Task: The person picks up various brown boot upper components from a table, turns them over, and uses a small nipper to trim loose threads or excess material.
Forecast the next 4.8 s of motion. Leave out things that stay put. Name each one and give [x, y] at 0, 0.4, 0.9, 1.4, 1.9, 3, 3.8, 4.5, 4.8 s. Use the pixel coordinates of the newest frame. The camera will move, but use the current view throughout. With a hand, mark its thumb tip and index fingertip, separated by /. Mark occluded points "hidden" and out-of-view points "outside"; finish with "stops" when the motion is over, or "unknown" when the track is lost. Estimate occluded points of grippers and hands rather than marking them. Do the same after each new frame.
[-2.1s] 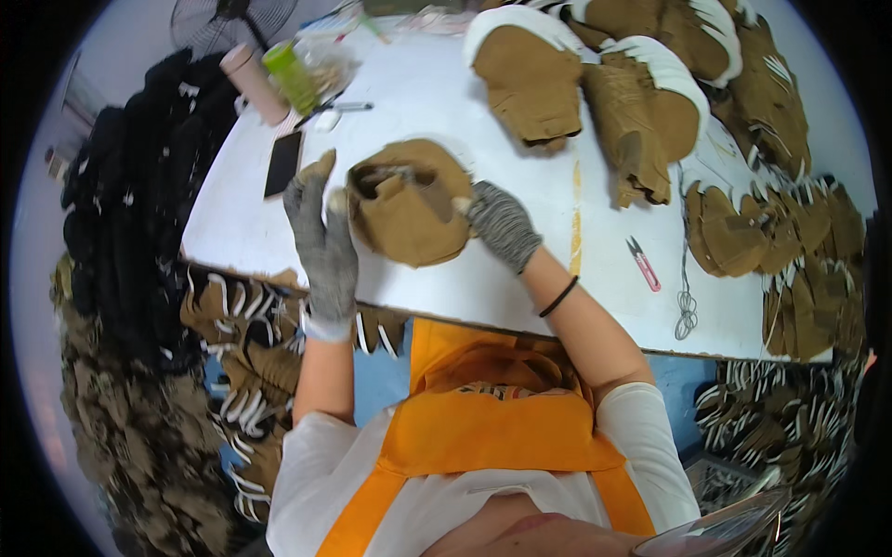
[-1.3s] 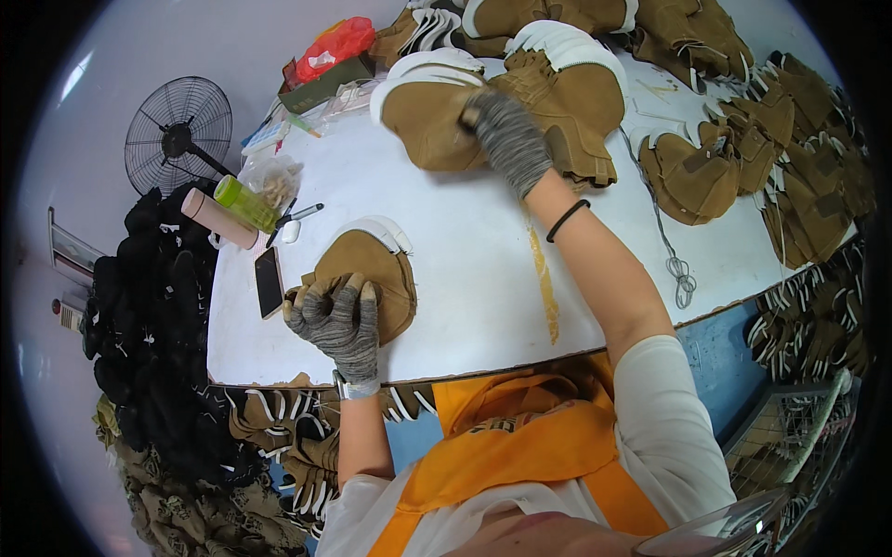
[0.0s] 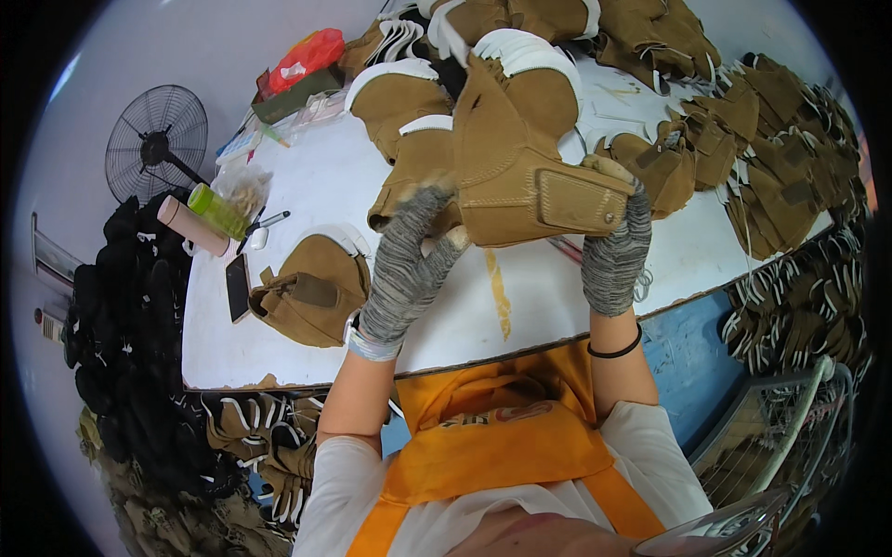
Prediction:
brown boot upper with white toe trim: [519, 170] [481, 187] [527, 181] [519, 178] [511, 187] [481, 184] [474, 189] [488, 196] [500, 196]
left hand: [471, 245]/[447, 189] [521, 233]/[509, 198] [564, 264]/[558, 225] [527, 271]/[516, 220] [465, 235]/[487, 199] [451, 230]/[469, 190] [433, 214]/[468, 184] [437, 207]/[487, 181] [513, 238]/[512, 204]
right hand: [611, 196]/[602, 170] [630, 192]/[637, 163] [578, 221]/[579, 205] [608, 249]/[603, 227] [576, 252]/[592, 223] [568, 235]/[541, 256] [527, 194]/[534, 152] [512, 257]/[563, 183] [543, 232]/[563, 193]

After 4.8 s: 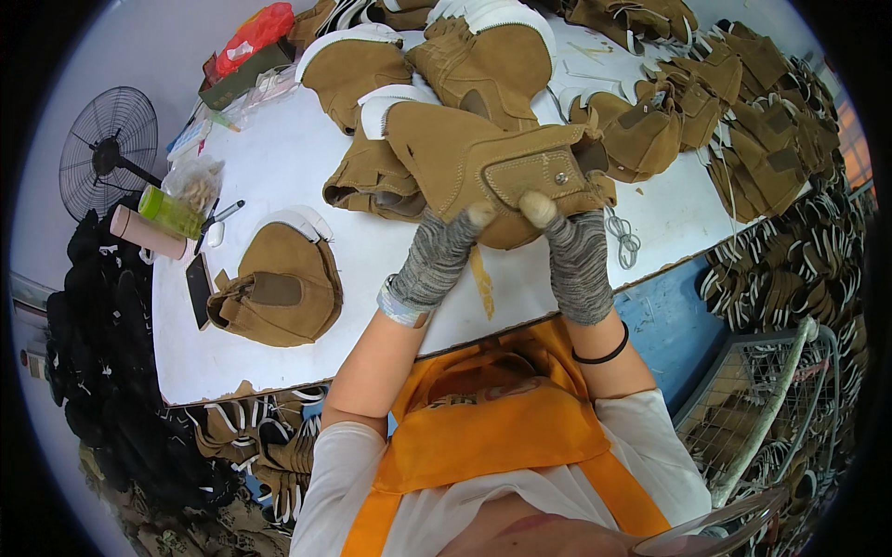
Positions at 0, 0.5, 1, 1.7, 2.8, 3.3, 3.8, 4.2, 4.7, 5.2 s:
brown boot upper with white toe trim: [481, 164] [639, 116] [612, 106] [221, 170] [252, 305] [266, 294] stops
brown boot upper with white toe trim: [372, 173] [372, 173] [372, 173] [372, 173] [372, 173] [372, 173] [383, 169] [395, 166] [392, 183] [409, 189]
left hand: [495, 211]/[488, 170] [517, 225]/[518, 200] [510, 200]/[507, 171] [220, 211]/[167, 161] [261, 305]/[181, 267] [276, 299]/[207, 275] [401, 293]/[372, 259] [401, 264]/[394, 240] [395, 251]/[422, 276] [383, 248]/[414, 254]
right hand: [530, 203]/[546, 156] [568, 191]/[588, 154] [654, 180]/[613, 135] [263, 156]/[282, 70] [279, 318]/[268, 239] [308, 321]/[297, 250] [390, 221]/[415, 162] [416, 192]/[417, 175] [448, 241]/[437, 220] [450, 226]/[441, 202]

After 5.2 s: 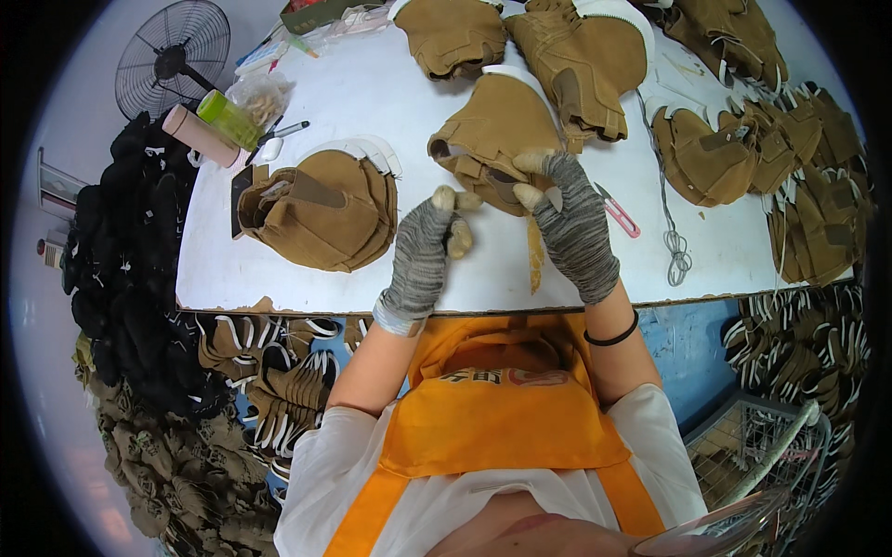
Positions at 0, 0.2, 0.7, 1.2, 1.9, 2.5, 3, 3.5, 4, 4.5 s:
brown boot upper with white toe trim: [495, 141] [489, 140] [473, 148] [472, 163] [494, 174] [544, 145] [529, 117] [545, 138] [531, 142] [512, 134]
left hand: [451, 192]/[478, 208] [454, 182]/[474, 210] [460, 190]/[470, 220] [465, 212]/[466, 214] [418, 177]/[443, 180] [435, 174]/[505, 170] [515, 152]/[516, 114] [574, 218]/[576, 163] [437, 115]/[495, 101] [428, 118]/[489, 102]
right hand: [524, 190]/[521, 164] [479, 180]/[497, 143] [480, 171]/[480, 167] [479, 184]/[480, 170] [506, 133]/[511, 113] [632, 96]/[597, 86] [626, 137]/[593, 119] [573, 155]/[583, 126] [559, 158]/[586, 131] [528, 203]/[582, 149]

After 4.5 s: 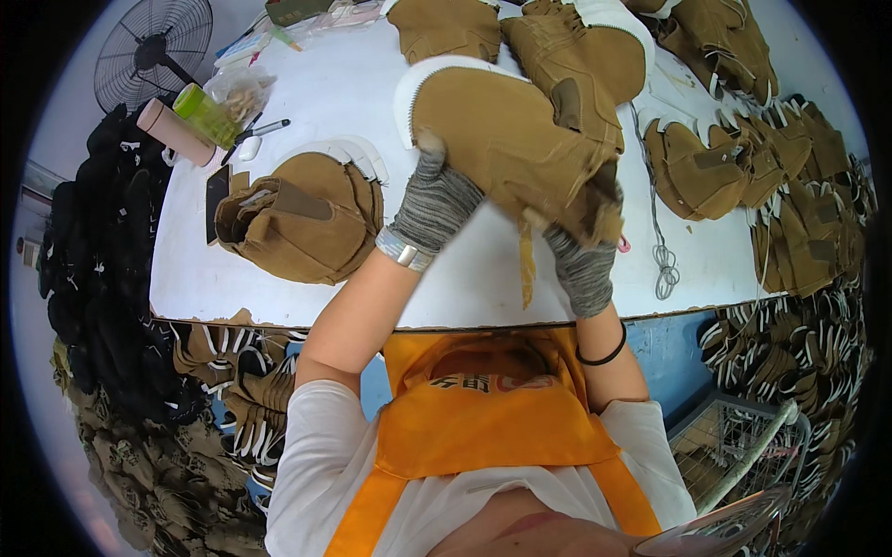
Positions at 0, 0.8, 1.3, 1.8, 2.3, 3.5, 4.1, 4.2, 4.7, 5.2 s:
brown boot upper with white toe trim: [510, 146] [526, 171] [514, 174] [522, 179] [546, 169] [549, 187] [540, 186] [548, 191] [556, 212] [550, 217]
left hand: [424, 126]/[486, 110] [477, 162]/[498, 124] [479, 168]/[490, 133] [467, 144]/[492, 130] [509, 168]/[503, 121] [505, 190]/[498, 132] [492, 186]/[491, 127] [500, 197]/[493, 136] [520, 226]/[506, 165] [529, 213]/[509, 139]
right hand: [522, 218]/[579, 164] [578, 194]/[593, 149] [593, 164]/[576, 167] [604, 165]/[582, 160] [639, 178]/[608, 167] [613, 185]/[617, 141] [621, 204]/[632, 145] [627, 191]/[651, 135] [615, 166]/[661, 104] [614, 166]/[634, 115]

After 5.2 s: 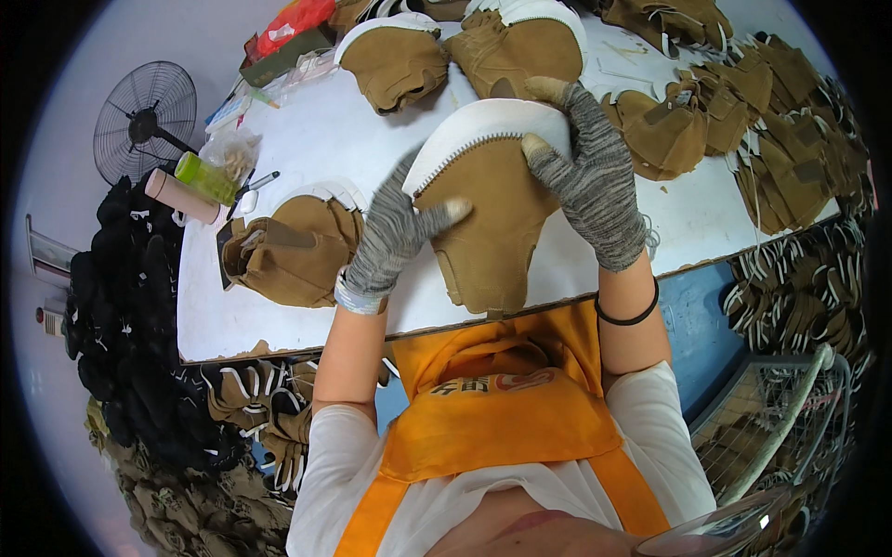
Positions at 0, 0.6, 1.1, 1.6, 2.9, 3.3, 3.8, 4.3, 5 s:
brown boot upper with white toe trim: [489, 202] [482, 201] [478, 204] [471, 203] [449, 148] [400, 149] [271, 226] [309, 224] [310, 214]
left hand: [471, 203]/[445, 145] [455, 120]/[454, 104] [462, 145]/[457, 138] [443, 144]/[439, 139] [369, 146]/[417, 133] [277, 155]/[308, 122] [207, 247]/[214, 227] [252, 240]/[258, 227] [310, 213]/[263, 191]
right hand: [529, 140]/[538, 89] [512, 135]/[525, 96] [478, 165]/[494, 154] [476, 161]/[490, 142] [524, 110]/[499, 111] [446, 128]/[426, 109] [285, 181]/[299, 193] [338, 182]/[354, 199] [297, 197]/[312, 173]

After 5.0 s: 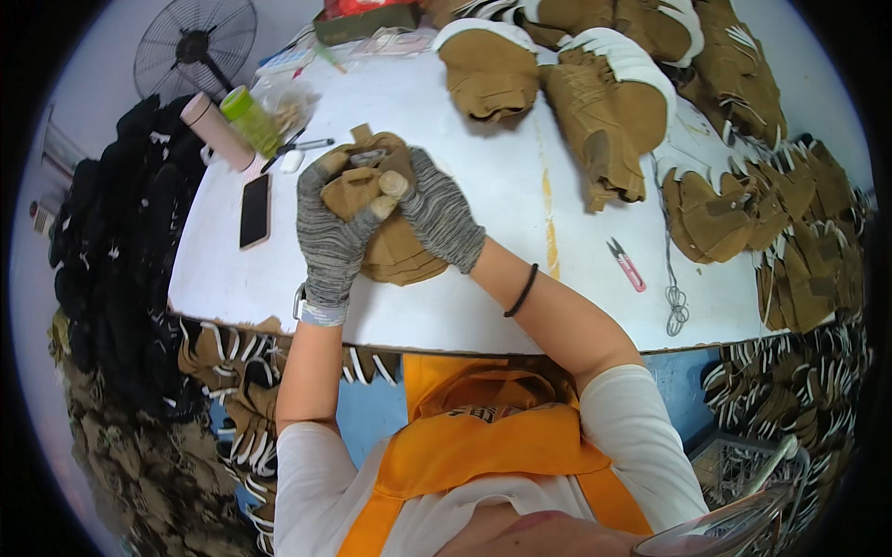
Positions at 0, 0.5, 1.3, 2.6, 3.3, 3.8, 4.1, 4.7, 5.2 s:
brown boot upper with white toe trim: [407, 267] [429, 229] [385, 215] [413, 210] stops
brown boot upper with white toe trim: [400, 252] [410, 221] [370, 204] [405, 207] stops
brown boot upper with white toe trim: [376, 198] [373, 191] [346, 178] stops
brown boot upper with white toe trim: [486, 70] [489, 66] [530, 188] [516, 233] [524, 229] [540, 234] [563, 218] [551, 183] [530, 170]
left hand: [390, 200]/[339, 158] [380, 204]/[329, 167] [476, 242]/[438, 195] [508, 310]/[510, 291] [518, 283]/[517, 272] [539, 297]/[537, 299] [489, 250]/[499, 229] [456, 161]/[514, 149] [434, 165]/[478, 142]
right hand: [380, 178]/[393, 155] [504, 106]/[502, 83] [593, 180]/[598, 159] [564, 193]/[558, 182] [569, 198]/[574, 185] [571, 213]/[560, 203] [645, 180]/[618, 171] [640, 173]/[619, 158] [614, 213]/[570, 196]

